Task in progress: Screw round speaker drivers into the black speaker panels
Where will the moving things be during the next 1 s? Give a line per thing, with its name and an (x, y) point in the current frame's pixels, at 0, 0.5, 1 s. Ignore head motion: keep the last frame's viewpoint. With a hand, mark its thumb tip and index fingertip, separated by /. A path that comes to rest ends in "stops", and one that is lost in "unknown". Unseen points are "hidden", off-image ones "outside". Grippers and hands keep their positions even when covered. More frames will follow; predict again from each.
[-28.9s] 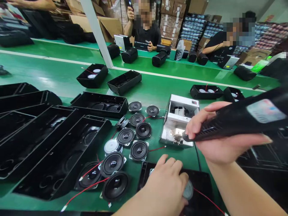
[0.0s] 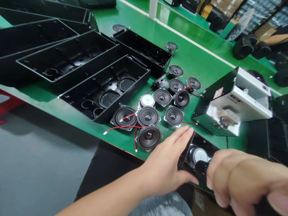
left hand: (199, 186)/(193, 130) (190, 173)/(193, 129) (185, 164)/(214, 133)

